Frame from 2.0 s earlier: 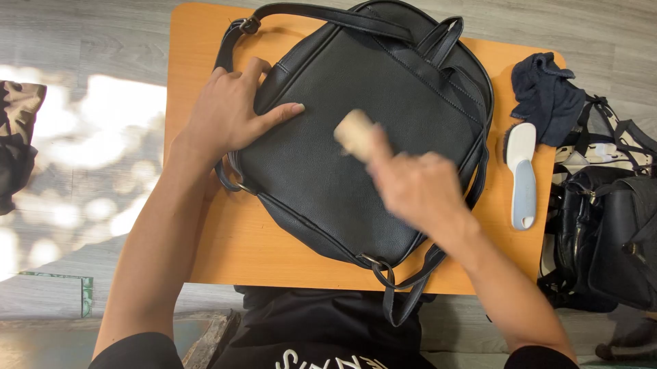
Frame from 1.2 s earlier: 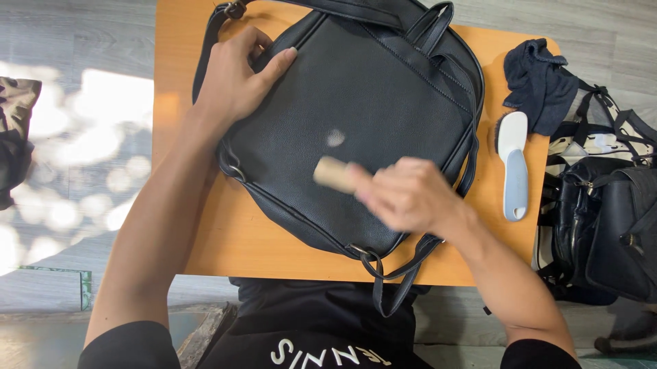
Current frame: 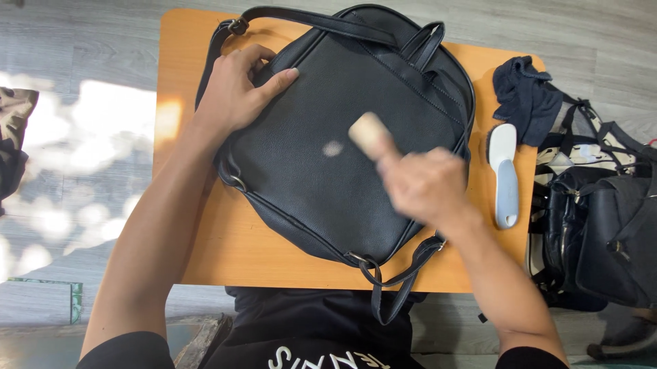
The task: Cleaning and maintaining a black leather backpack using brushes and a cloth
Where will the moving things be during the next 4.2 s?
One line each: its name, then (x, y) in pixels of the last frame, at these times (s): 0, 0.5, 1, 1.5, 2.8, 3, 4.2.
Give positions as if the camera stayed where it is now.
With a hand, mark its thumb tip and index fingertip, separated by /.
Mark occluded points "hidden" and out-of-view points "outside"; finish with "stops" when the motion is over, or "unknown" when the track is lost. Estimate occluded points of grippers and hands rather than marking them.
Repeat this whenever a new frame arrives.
small wooden brush: (382, 151) (339, 215) (374, 157) (392, 141) (340, 191) (370, 84) (280, 185)
left hand: (294, 72)/(274, 66) (294, 72)/(274, 67) (293, 74)/(273, 69) (293, 74)/(273, 69) (291, 71)/(273, 68) (286, 69)/(272, 67) (280, 61)/(274, 71)
right hand: (384, 163)/(392, 173) (353, 221)/(330, 208) (380, 166)/(372, 144) (395, 151)/(388, 126) (353, 194)/(331, 181) (372, 102)/(365, 70) (311, 189)/(266, 173)

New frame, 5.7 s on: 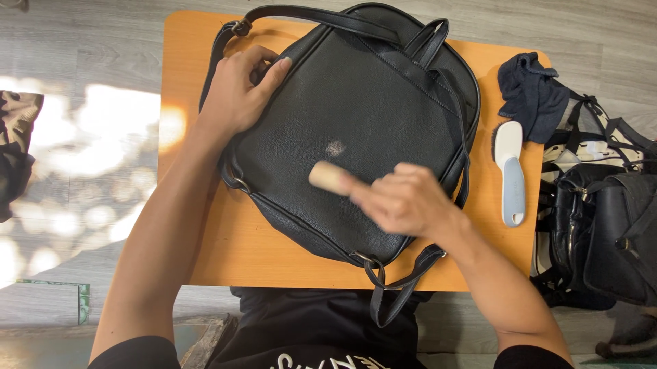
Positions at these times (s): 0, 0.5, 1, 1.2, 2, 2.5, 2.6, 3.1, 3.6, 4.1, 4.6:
small wooden brush: (347, 184) (368, 153) (343, 184) (363, 162) (371, 154) (361, 163) (338, 202) (381, 223) (336, 224) (422, 200) (394, 204)
left hand: (287, 63)/(280, 68) (288, 62)/(279, 70) (287, 62)/(279, 70) (288, 64)/(280, 70) (288, 64)/(281, 69) (287, 63)/(280, 69) (287, 64)/(280, 70) (296, 74)/(278, 69) stops
right hand: (361, 191)/(341, 174) (380, 160)/(362, 138) (352, 195)/(336, 173) (375, 172)/(358, 147) (380, 160)/(367, 137) (366, 174)/(357, 146) (349, 209)/(331, 194) (396, 232)/(374, 216) (349, 235)/(326, 213) (437, 214)/(420, 191) (410, 213)/(391, 194)

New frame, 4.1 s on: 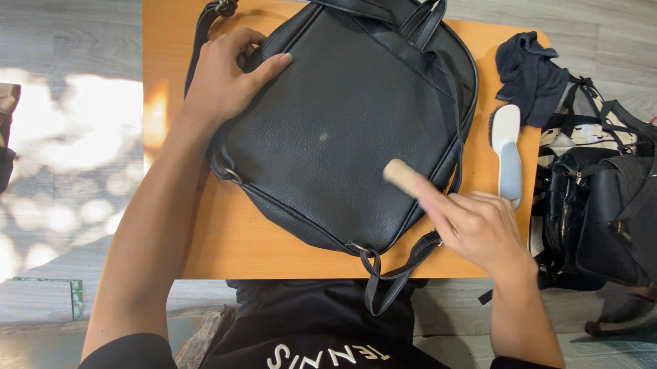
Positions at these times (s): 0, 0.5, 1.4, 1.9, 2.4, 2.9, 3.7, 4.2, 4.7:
small wooden brush: (417, 188) (389, 193) (363, 73) (330, 55) (254, 166) (326, 213) (327, 163) (384, 177) (375, 211)
left hand: (287, 58)/(267, 54) (286, 56)/(265, 54) (281, 58)/(261, 55) (254, 41)/(242, 66) (253, 39)/(244, 64) (263, 40)/(263, 54) stops
right hand: (433, 202)/(415, 179) (406, 201)/(385, 182) (374, 94)/(360, 56) (353, 79)/(329, 34) (291, 184)/(244, 152) (338, 226)/(308, 206) (333, 179)/(317, 142) (390, 191)/(374, 157) (393, 226)/(368, 197)

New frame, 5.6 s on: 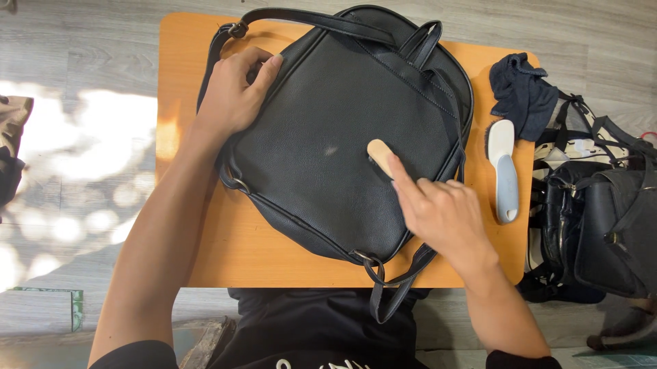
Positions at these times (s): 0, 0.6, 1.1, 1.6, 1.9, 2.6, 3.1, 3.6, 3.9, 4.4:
small wooden brush: (394, 170) (374, 160) (353, 162) (336, 104) (329, 90) (370, 186) (487, 175) (470, 181) stops
dark navy cloth: (523, 94) (523, 94) (523, 94) (523, 94) (523, 94) (523, 94) (523, 94) (523, 94) (523, 94) (475, 64)
right hand: (399, 185)/(390, 155) (381, 169)/(366, 137) (354, 173)/(346, 139) (364, 118)/(322, 83) (340, 108)/(322, 69) (387, 200)/(351, 167) (480, 184)/(491, 159) (488, 179)/(527, 150) (524, 96)/(575, 66) (469, 57)/(488, 31)

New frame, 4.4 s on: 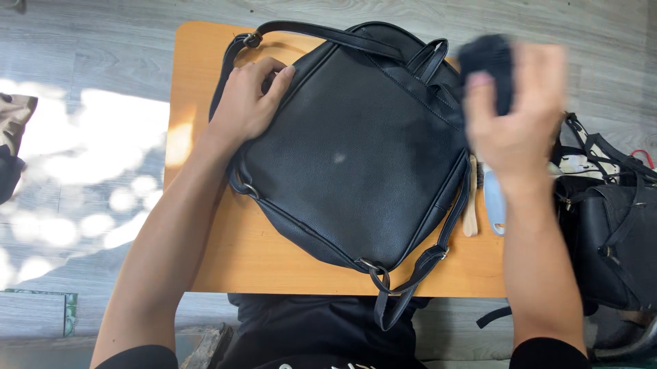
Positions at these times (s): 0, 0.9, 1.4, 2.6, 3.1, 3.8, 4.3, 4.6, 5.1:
dark navy cloth: (485, 82) (364, 108) (353, 182) (375, 243) (426, 172) (274, 164) (351, 113) (373, 112) (448, 168)
left hand: (291, 71)/(288, 78) (305, 82)/(290, 74) (305, 84)/(290, 77) (307, 83)/(290, 75) (305, 83)/(288, 76) (283, 65)/(278, 86) (284, 68)/(275, 85) (293, 71)/(287, 81) (302, 79)/(286, 79)
right hand: (480, 75)/(498, 52) (351, 94)/(346, 72) (344, 189)/(329, 176) (372, 249)/(357, 234) (423, 172)/(422, 149) (259, 155)/(252, 145) (333, 94)/(328, 81) (357, 96)/(360, 75) (444, 153)/(455, 140)

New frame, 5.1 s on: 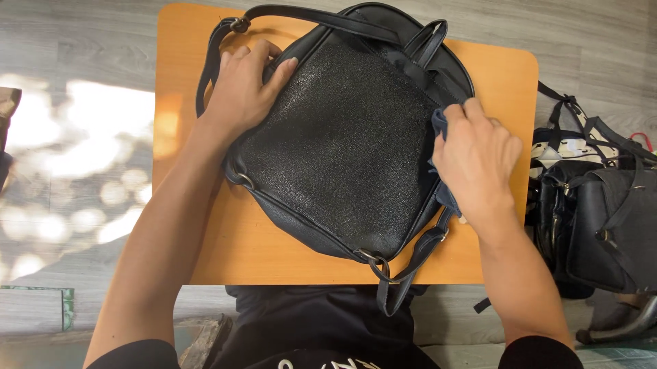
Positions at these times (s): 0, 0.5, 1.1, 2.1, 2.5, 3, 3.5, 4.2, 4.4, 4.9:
black leather backpack: (351, 132) (352, 131) (353, 133) (353, 133) (353, 136) (352, 136) (358, 134) (337, 124) (336, 122) (305, 129)
dark navy cloth: (447, 154) (333, 178) (358, 220) (322, 212) (595, 93) (527, 78) stops
left hand: (293, 63)/(278, 64) (295, 64)/(281, 62) (295, 63)/(283, 63) (294, 61)/(284, 62) (296, 63)/(284, 65) (293, 65)/(281, 60) (369, 299)/(396, 228) (274, 222)/(295, 207) (381, 275)/(354, 238) (279, 254)/(287, 240)
right hand: (442, 138)/(454, 125) (328, 184)/(315, 166) (360, 230)/(338, 215) (324, 224)/(302, 208) (603, 65)/(623, 51) (534, 76)/(576, 40) (465, 209)/(477, 203) (470, 199)/(476, 199) (463, 195)/(472, 195) (484, 177)/(498, 174)

